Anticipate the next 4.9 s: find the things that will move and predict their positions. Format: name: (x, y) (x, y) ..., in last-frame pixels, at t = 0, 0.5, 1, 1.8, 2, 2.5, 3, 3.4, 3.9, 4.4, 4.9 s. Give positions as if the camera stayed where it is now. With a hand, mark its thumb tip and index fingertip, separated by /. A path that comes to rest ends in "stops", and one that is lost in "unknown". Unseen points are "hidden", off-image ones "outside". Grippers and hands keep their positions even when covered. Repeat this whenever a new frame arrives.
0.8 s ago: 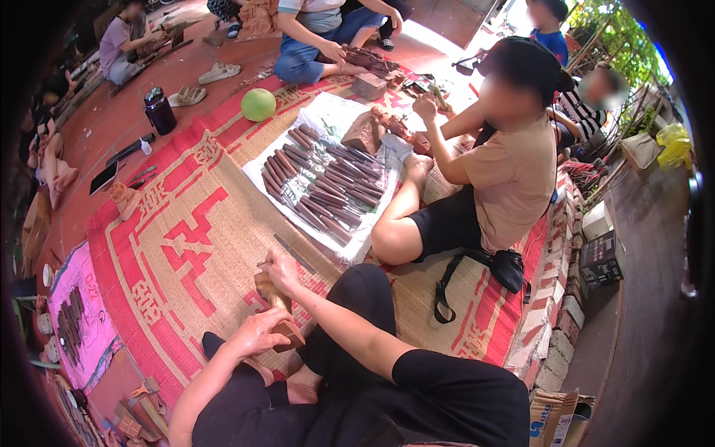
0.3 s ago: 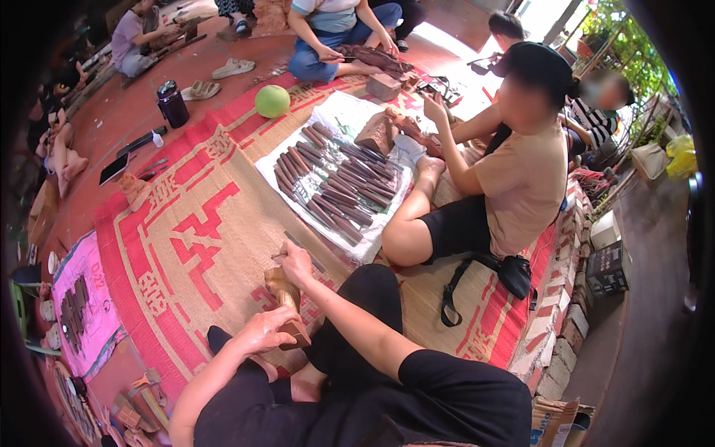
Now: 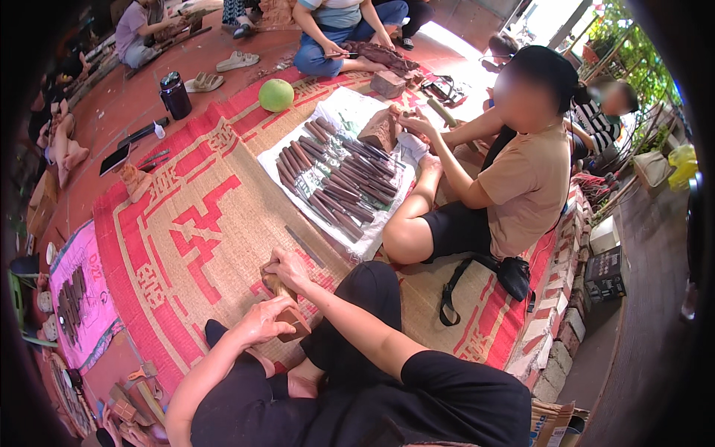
right hand: (267, 267)/(275, 263) (271, 262)/(279, 260) (272, 256)/(282, 254) (270, 260)/(278, 258) (270, 265)/(278, 261) (270, 269)/(277, 265) (269, 271)/(276, 268) (276, 264)/(282, 262) (276, 267)/(281, 264) (278, 269)/(284, 268) (283, 264)/(288, 264)

